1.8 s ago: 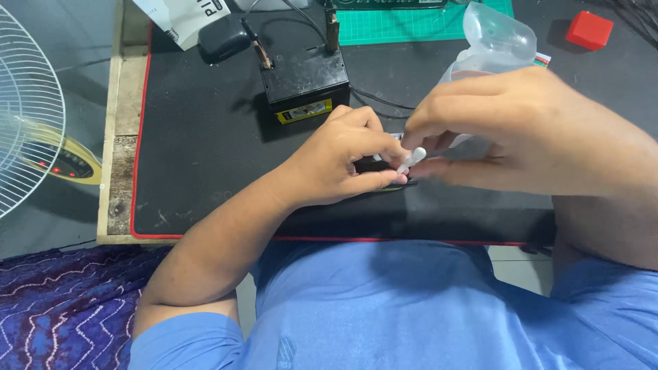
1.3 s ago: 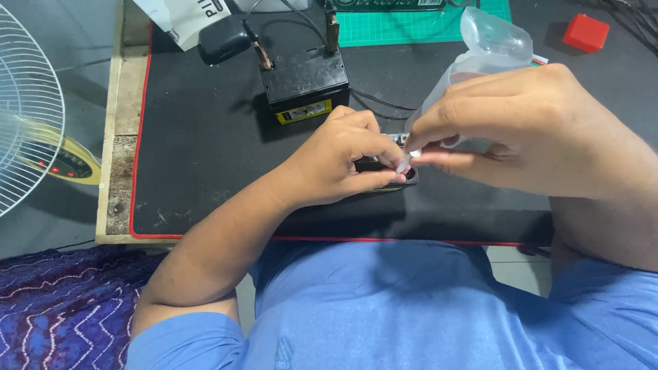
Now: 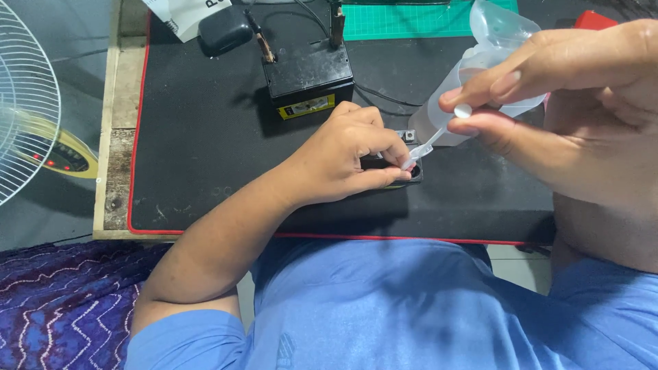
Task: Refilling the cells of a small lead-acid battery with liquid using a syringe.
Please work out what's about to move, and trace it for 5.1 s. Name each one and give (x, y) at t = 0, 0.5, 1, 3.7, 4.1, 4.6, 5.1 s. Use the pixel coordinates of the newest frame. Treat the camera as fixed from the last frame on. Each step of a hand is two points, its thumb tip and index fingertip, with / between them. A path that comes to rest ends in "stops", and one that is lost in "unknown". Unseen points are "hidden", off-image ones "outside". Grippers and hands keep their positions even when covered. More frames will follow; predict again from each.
thin clear syringe with white plunger and green tip: (427, 147) (427, 146) (427, 148) hidden (507, 76) (525, 61) (510, 91)
left hand: (408, 179)/(404, 171) (408, 180)/(404, 169) (408, 180)/(404, 169) (380, 132)/(385, 129) stops
right hand: (448, 125)/(506, 86) (448, 127)/(500, 89) (451, 137)/(489, 106) unknown

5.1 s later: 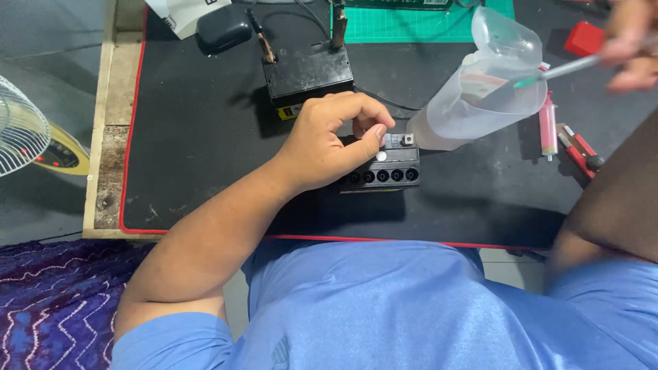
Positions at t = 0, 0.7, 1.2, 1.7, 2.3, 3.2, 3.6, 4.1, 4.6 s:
thin clear syringe with white plunger and green tip: (510, 94) (483, 152) (445, 155) (417, 162) (417, 159) (421, 155) (424, 151) stops
left hand: (383, 131)/(389, 131) (384, 128)/(389, 130) (384, 128)/(389, 130) (389, 154)/(397, 141) (401, 180)/(405, 174) stops

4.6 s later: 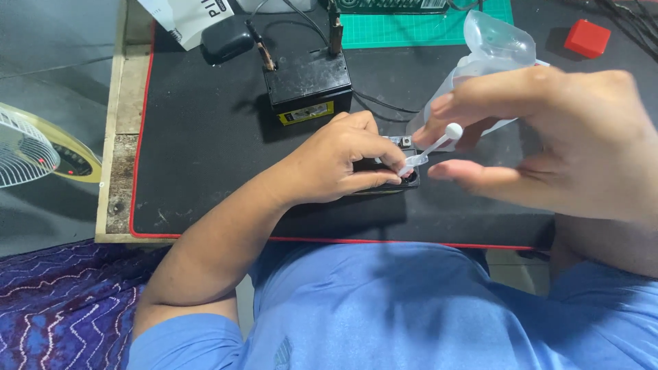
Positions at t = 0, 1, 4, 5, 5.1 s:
thin clear syringe with white plunger and green tip: (422, 155) (424, 149) (480, 127) (407, 158) (407, 159)
left hand: (399, 182)/(400, 177) (398, 183)/(398, 161) (381, 136)/(381, 141) (384, 149)/(388, 151) (384, 155)/(390, 153)
right hand: (439, 169)/(441, 110) (430, 164)/(430, 96) (482, 120)/(488, 100) (410, 153)/(416, 149) (409, 155)/(412, 151)

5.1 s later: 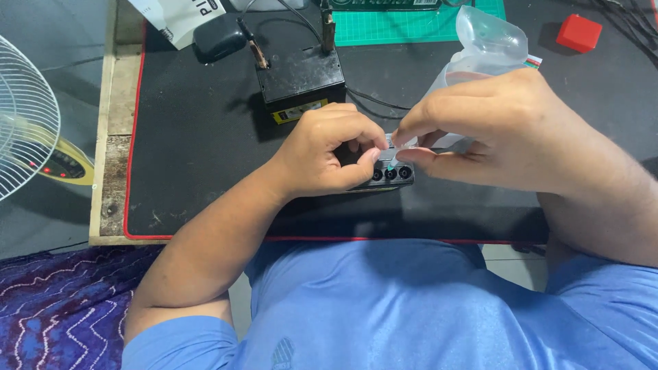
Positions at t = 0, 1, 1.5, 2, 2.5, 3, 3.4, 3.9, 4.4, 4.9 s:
left hand: (376, 151)/(382, 149) (381, 160)/(398, 162) (392, 172)/(391, 166) (389, 167)/(386, 163) (387, 167)/(386, 166) (393, 169)/(400, 162) (391, 169)/(402, 161) (393, 172)/(393, 168) (393, 172)/(403, 151) (393, 172)/(401, 151)
right hand: (401, 150)/(403, 146) (401, 151)/(411, 146) (400, 159)/(401, 150) (405, 164)/(384, 149) (416, 155)/(396, 147) (414, 144)/(408, 145) (412, 143)/(415, 141) (409, 160)/(416, 153) (407, 153)/(409, 152) (408, 146)/(424, 136)

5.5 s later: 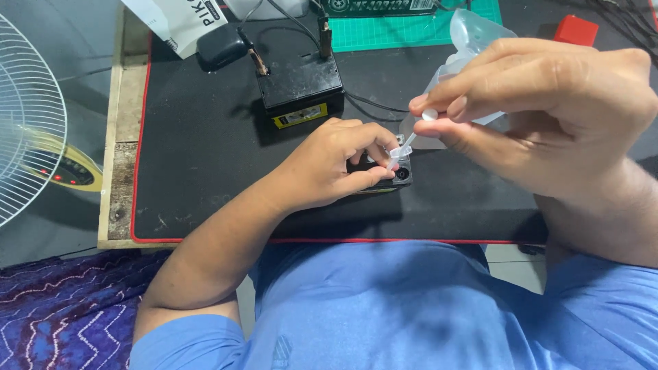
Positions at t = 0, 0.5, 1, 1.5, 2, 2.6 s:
right hand: (413, 122)/(453, 112) (415, 126)/(454, 114) (411, 128)/(447, 113) (410, 145)/(434, 120) (407, 164)/(381, 105) (421, 152)/(392, 85)

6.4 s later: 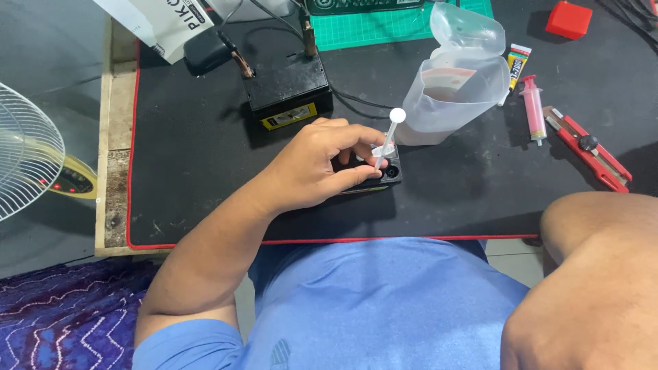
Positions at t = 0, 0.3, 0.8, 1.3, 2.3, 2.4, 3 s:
left hand: (378, 172)/(386, 150) (378, 173)/(387, 150) (378, 171)/(389, 148) (378, 170)/(389, 149) (379, 171)/(389, 151) (379, 171)/(389, 151) (380, 172)/(377, 172)

